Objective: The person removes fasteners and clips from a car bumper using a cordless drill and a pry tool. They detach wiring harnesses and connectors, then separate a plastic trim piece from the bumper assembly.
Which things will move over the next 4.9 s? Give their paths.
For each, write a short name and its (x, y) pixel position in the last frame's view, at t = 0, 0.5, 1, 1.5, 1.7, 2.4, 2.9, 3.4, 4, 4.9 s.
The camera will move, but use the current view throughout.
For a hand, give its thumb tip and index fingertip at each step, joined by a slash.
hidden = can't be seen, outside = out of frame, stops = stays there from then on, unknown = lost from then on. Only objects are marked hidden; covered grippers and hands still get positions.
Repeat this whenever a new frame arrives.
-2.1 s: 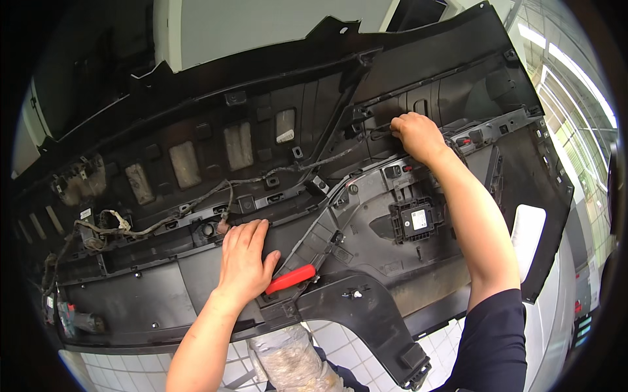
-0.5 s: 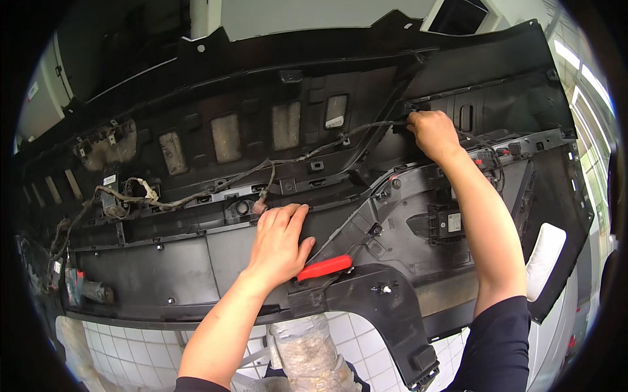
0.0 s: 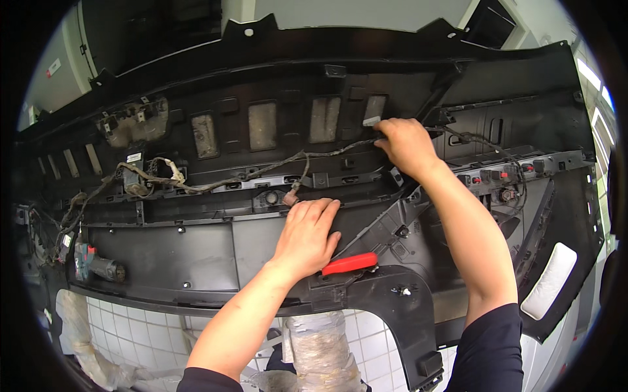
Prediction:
left hand: (334, 236)/(336, 204) (333, 236)/(336, 203) (333, 237)/(336, 205) (332, 236)/(336, 204) (334, 234)/(338, 203) (336, 236)/(341, 203) (291, 372)/(307, 365) (261, 243)/(266, 242) (261, 211)/(263, 211) (261, 205)/(262, 207)
right hand: (380, 146)/(378, 130) (388, 144)/(384, 132) (378, 145)/(371, 129) (359, 165)/(357, 159) (358, 163)/(355, 157) (311, 198)/(319, 188) (296, 191)/(295, 181) (294, 197)/(298, 188) (281, 197)/(294, 190) (279, 200)/(297, 189)

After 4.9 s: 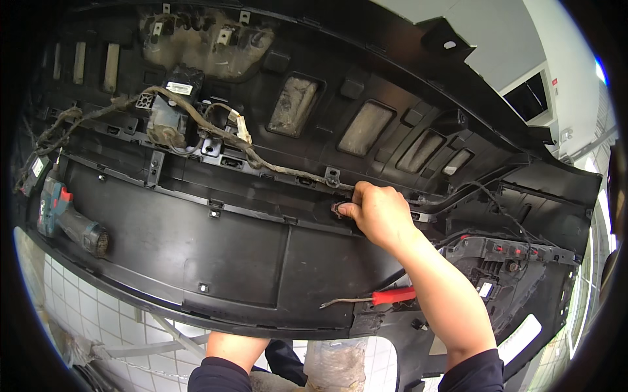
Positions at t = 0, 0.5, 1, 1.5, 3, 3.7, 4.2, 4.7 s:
taped wiring harness with connectors: (255, 159) (258, 158) (256, 154) (233, 136) (226, 153) (208, 166) (202, 164) (192, 157)
black module with label and mounting bracket: (173, 110) (173, 110) (173, 110) (173, 110) (182, 101) (180, 106) (181, 105) (186, 108)
left hand: (285, 197)/(282, 198) (286, 198)/(282, 198) (279, 215)/(275, 214) (218, 360)/(215, 343) (152, 154)/(152, 146) (161, 171)/(164, 165) (155, 164)/(159, 154) (155, 154)/(156, 138)
right hand: (340, 211)/(361, 206) (341, 213)/(364, 202) (343, 218)/(358, 211) (320, 186)/(322, 165) (341, 200)/(335, 201) (340, 182)/(345, 179) (273, 174)/(274, 157) (238, 164)/(233, 155)

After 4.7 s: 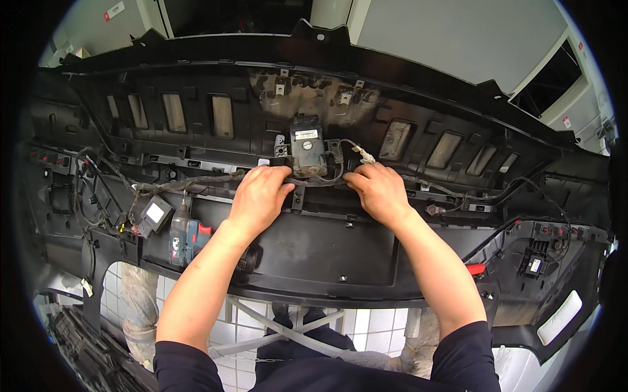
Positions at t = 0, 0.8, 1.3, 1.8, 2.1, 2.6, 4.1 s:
left hand: (288, 185)/(287, 173) (290, 146)/(280, 137) (284, 138)/(275, 130) (279, 142)/(279, 143) (279, 143)/(277, 142) (280, 148)/(276, 141) (303, 250)/(301, 224)
right hand: (354, 185)/(349, 178) (355, 184)/(354, 179) (332, 150)/(334, 134) (334, 150)/(336, 138) (335, 150)/(337, 138) (323, 147)/(340, 126) (316, 170)/(346, 113)

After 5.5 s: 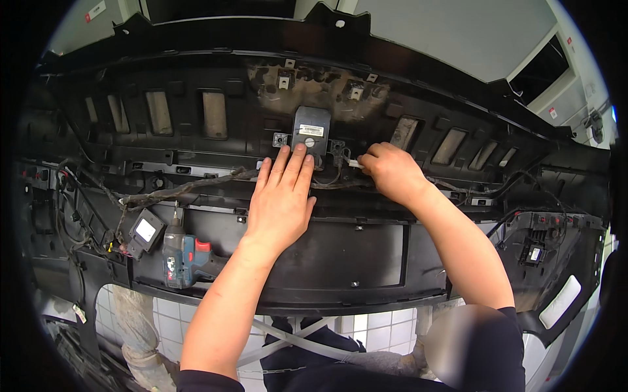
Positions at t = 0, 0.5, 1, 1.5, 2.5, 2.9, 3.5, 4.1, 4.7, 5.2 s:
taped wiring harness with connectors: (326, 186) (325, 182) (300, 179) (296, 178) (290, 170) (284, 174) (285, 172) (279, 168) (297, 163) (268, 166)
left hand: (308, 199)/(309, 157) (307, 196)/(307, 156) (258, 181)/(262, 165) (256, 175)/(262, 165) (250, 164)/(249, 154) (252, 172)/(250, 163) (248, 172)/(242, 161) (250, 173)/(239, 157) (265, 176)/(257, 159) (140, 202)/(136, 183)
right hand: (370, 168)/(365, 163) (358, 172)/(354, 157) (351, 185)/(346, 182) (347, 186)/(345, 181) (344, 184)/(341, 177) (343, 185)/(341, 179) (341, 185)/(339, 178) (340, 182)/(339, 177) (350, 193)/(353, 173) (356, 193)/(358, 173)

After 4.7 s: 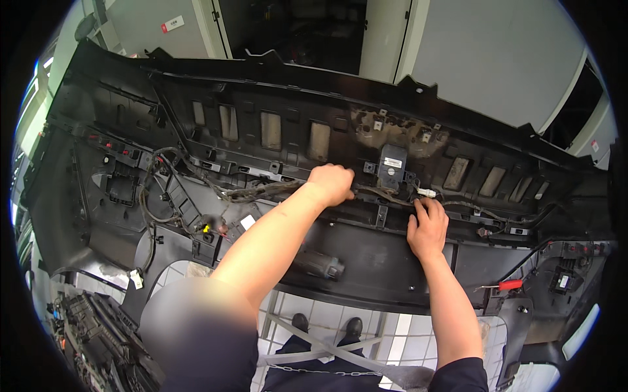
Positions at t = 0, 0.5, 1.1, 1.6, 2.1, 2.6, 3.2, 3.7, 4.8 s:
taped wiring harness with connectors: (373, 190) (347, 188) (353, 187) (331, 188) (299, 185) (299, 188) (290, 173) (274, 165) (269, 168)
left hand: (349, 197)/(342, 183) (238, 200)/(236, 184) (236, 172)/(235, 163) (211, 153)/(197, 133) (209, 211)/(208, 200) (217, 192)/(221, 174) (208, 158)/(209, 152) (210, 160)/(213, 149) (210, 155)/(214, 150)
right hand: (413, 217)/(417, 201) (418, 218)/(420, 202) (414, 218)/(418, 202) (410, 219)/(414, 202) (335, 213)/(334, 191) (331, 185)/(331, 176) (319, 205)/(305, 196) (288, 170)/(290, 164) (283, 171)/(286, 164)

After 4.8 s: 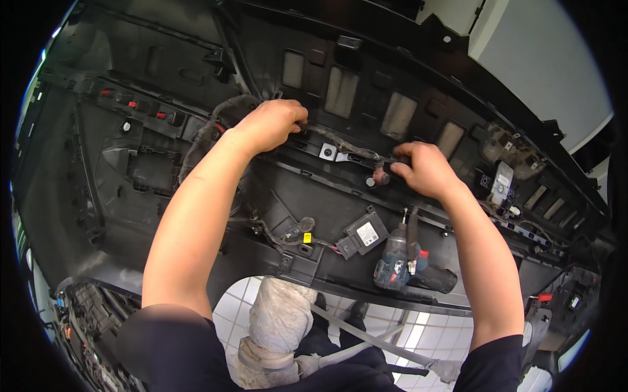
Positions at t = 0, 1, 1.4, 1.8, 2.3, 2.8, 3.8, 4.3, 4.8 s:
taped wiring harness with connectors: (383, 159) (396, 158) (377, 155) (376, 155) (366, 149) (358, 150) (389, 159) stops
left hand: (297, 128)/(301, 122) (368, 169)/(382, 157) (346, 155)/(355, 139) (343, 158)/(349, 147) (343, 150)/(346, 144) (334, 164)/(318, 157) (354, 182)/(356, 169) (356, 182)/(356, 172) (355, 181)/(354, 175)
right hand: (397, 164)/(398, 155) (396, 165)/(397, 155) (382, 184)/(388, 159) (385, 141)/(385, 136) (374, 156)/(374, 140) (366, 161)/(352, 142) (380, 186)/(383, 186) (376, 184)/(384, 188) (375, 184)/(393, 185)

